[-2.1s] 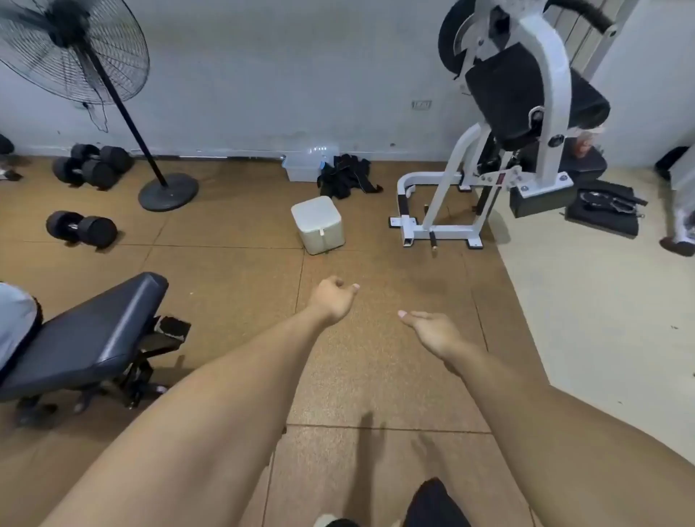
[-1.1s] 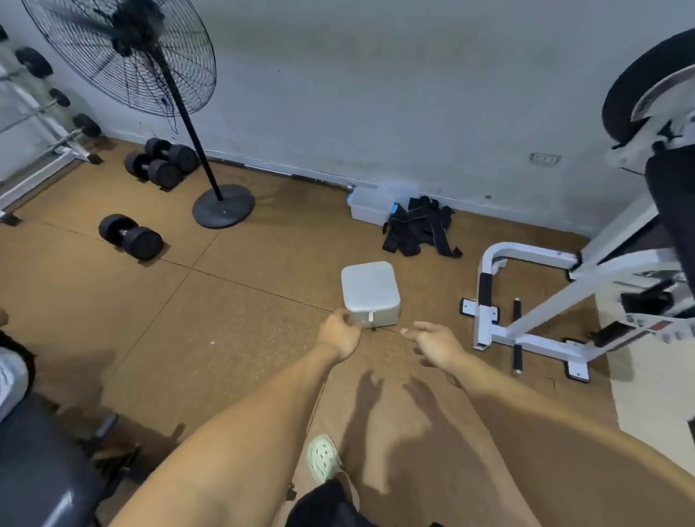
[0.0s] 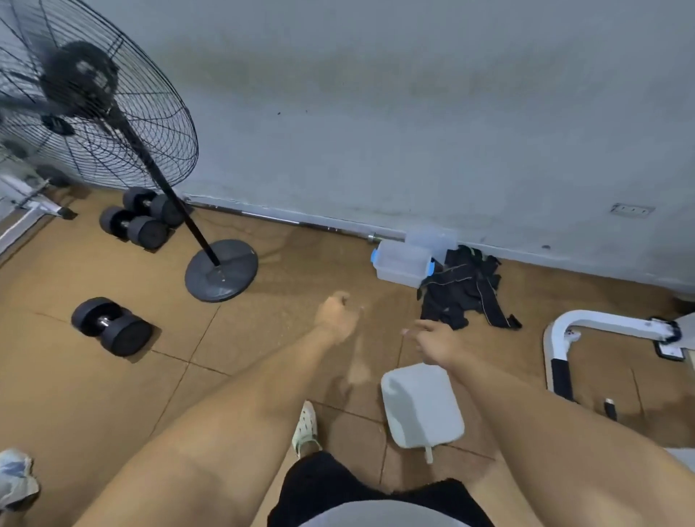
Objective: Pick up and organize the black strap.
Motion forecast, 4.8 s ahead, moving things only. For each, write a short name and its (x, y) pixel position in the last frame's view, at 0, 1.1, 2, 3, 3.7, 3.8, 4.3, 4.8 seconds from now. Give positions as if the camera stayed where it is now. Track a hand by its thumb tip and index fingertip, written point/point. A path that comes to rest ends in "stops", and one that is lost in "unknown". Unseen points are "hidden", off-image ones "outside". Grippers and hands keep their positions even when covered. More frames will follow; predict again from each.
black wrap strap with grey trim: (454, 277) (454, 277) (454, 277) (449, 279) (450, 269) (453, 268) (449, 275) (440, 288)
left hand: (361, 306)/(348, 302) (381, 185)/(376, 189) (453, 165)/(447, 170) (450, 255)/(450, 251) (457, 260)/(451, 255) (460, 259)/(454, 255) (462, 258)/(464, 258) (467, 261)/(471, 261)
right hand: (400, 331)/(413, 323) (412, 205)/(416, 205) (489, 177)/(498, 181) (464, 282)/(461, 269) (467, 259)/(459, 256) (469, 259)/(460, 254) (482, 270)/(482, 264) (478, 280)/(487, 275)

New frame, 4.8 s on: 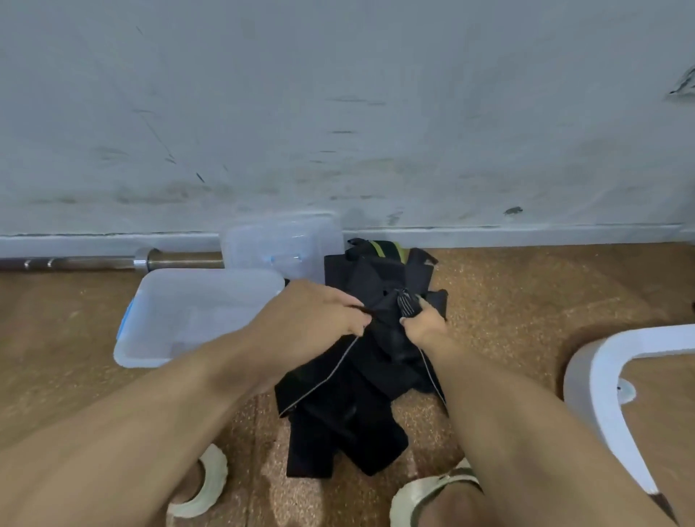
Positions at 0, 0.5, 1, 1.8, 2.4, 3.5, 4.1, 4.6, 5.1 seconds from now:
black wrap strap with grey trim: (418, 326) (427, 350) (422, 351) (366, 353) (313, 331) (344, 296) (315, 335) (325, 285) (284, 346)
black wrap strap with grey trim: (320, 367) (312, 343) (317, 330) (305, 298) (270, 373) (309, 216) (260, 329) (291, 308) (258, 353)
left hand: (360, 324)/(375, 318) (333, 281)/(335, 297) (295, 229)/(304, 244) (272, 259)/(245, 214) (293, 247)/(294, 269) (279, 305)/(313, 243) (208, 280)/(216, 300) (289, 279)/(280, 257) (285, 244)/(290, 245)
right hand: (404, 319)/(418, 300) (425, 332)/(426, 322) (383, 321)/(365, 304) (367, 212)/(347, 224) (339, 198)/(333, 234) (359, 245)/(354, 197) (307, 309)/(284, 266) (325, 239)/(324, 249) (313, 273)/(326, 306)

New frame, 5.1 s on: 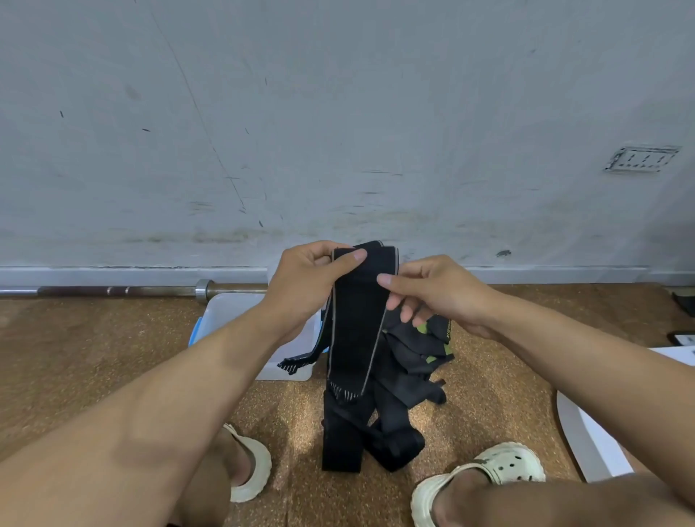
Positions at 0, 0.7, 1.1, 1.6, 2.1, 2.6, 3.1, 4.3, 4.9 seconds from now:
black wrap strap with grey trim: (358, 315) (371, 328) (358, 311) (356, 324) (349, 305) (342, 304) (350, 290) (350, 279) (311, 286)
black wrap strap with grey trim: (315, 348) (387, 248) (406, 310) (393, 307) (407, 304) (383, 331) (392, 300) (388, 312) (423, 330)
left hand: (361, 256)/(361, 259) (367, 273)/(372, 272) (362, 259)/(371, 261) (359, 256)/(366, 260) (340, 242)/(343, 247) (351, 261)/(349, 250) (361, 265)/(364, 259) (350, 263)/(358, 272) (300, 253)/(302, 256)
right hand: (377, 271)/(383, 292) (402, 253)/(407, 253) (400, 274)/(400, 238) (383, 282)/(374, 249) (406, 241)/(398, 244) (382, 268)/(381, 252) (391, 246)/(387, 228) (404, 239)/(394, 236) (402, 312)/(382, 299)

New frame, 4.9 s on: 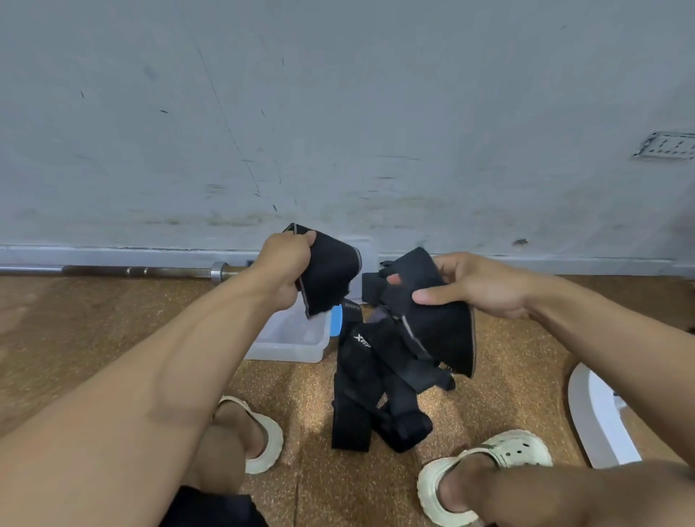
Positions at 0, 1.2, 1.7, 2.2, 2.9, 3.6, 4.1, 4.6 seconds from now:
black wrap strap with grey trim: (326, 269) (355, 262) (354, 239) (360, 239) (361, 236) (372, 245) (342, 271) (347, 271)
black wrap strap with grey trim: (437, 315) (415, 304) (387, 314) (389, 316) (388, 316) (382, 331) (377, 367) (354, 368)
left hand: (315, 236)/(317, 239) (340, 240)/(350, 227) (338, 239)/(347, 210) (352, 245)/(355, 212) (367, 252)/(359, 215) (372, 268)/(362, 213) (319, 208)/(257, 190) (358, 236)/(309, 181)
right hand: (416, 296)/(396, 284) (411, 239)/(396, 248) (388, 253)/(382, 256) (382, 257)/(377, 266) (380, 260)/(379, 273) (386, 260)/(376, 257) (379, 331)/(372, 331) (413, 246)/(403, 226)

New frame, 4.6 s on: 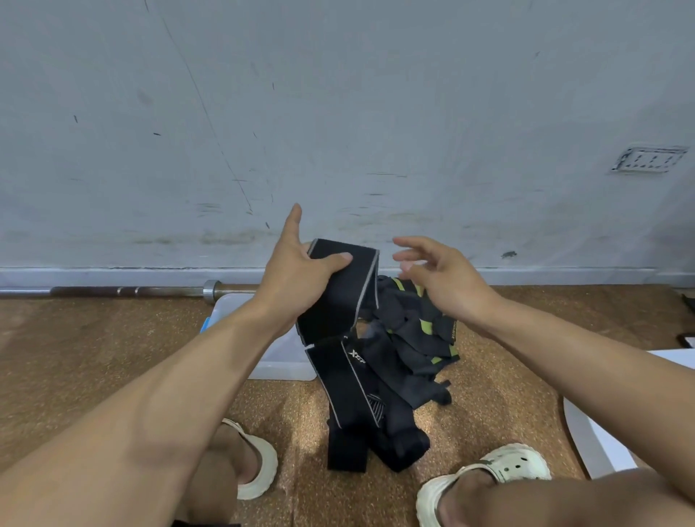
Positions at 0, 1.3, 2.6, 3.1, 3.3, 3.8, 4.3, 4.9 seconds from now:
black wrap strap with grey trim: (339, 288) (380, 313) (370, 282) (370, 296) (374, 294) (372, 291) (375, 295) (375, 288)
black wrap strap with grey trim: (347, 386) (352, 409) (358, 396) (358, 401) stops
left hand: (349, 253)/(299, 200) (361, 294)/(358, 264) (377, 275)/(372, 252) (373, 269)/(373, 260) (373, 261)/(372, 258) (367, 265)/(370, 247) (368, 268)/(369, 255) (365, 244)/(372, 256)
right hand: (403, 262)/(393, 242) (390, 278)/(396, 295) (379, 264)/(387, 253) (382, 272)/(383, 257) (384, 260)/(389, 251) (386, 264)/(379, 243) (381, 268)/(377, 256) (387, 258)/(382, 245)

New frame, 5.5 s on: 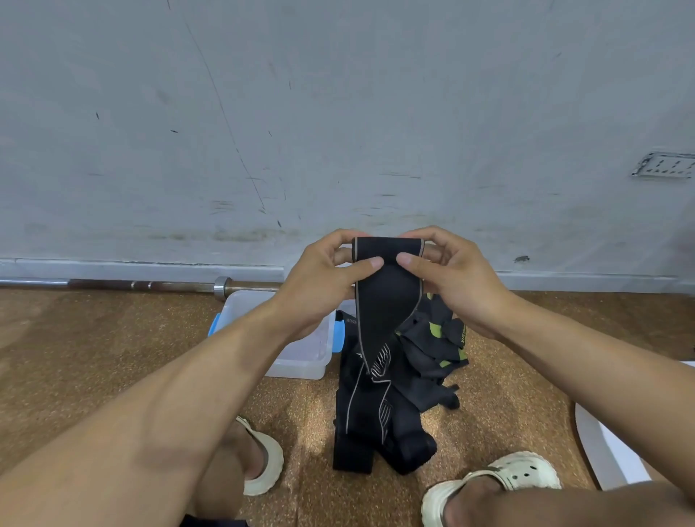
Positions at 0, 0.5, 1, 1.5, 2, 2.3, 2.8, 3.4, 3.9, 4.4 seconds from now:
black wrap strap with grey trim: (367, 406) (369, 405) (369, 404) (373, 406) (376, 407) (375, 406) (373, 405) (366, 396) (372, 395) (369, 381)
left hand: (377, 261)/(377, 245) (377, 265)/(376, 249) (381, 262)/(377, 256) (379, 255)/(378, 248) (379, 253)/(380, 246) (368, 258)/(374, 250) (382, 263)/(378, 254) (367, 258)/(355, 238) (367, 251)/(356, 235) (369, 263)/(362, 229)
right hand: (402, 256)/(398, 244) (395, 271)/(394, 248) (399, 270)/(396, 248) (401, 264)/(398, 242) (403, 260)/(397, 244) (399, 265)/(397, 235) (387, 278)/(384, 253) (389, 242)/(391, 221) (390, 265)/(380, 245) (393, 263)/(386, 248)

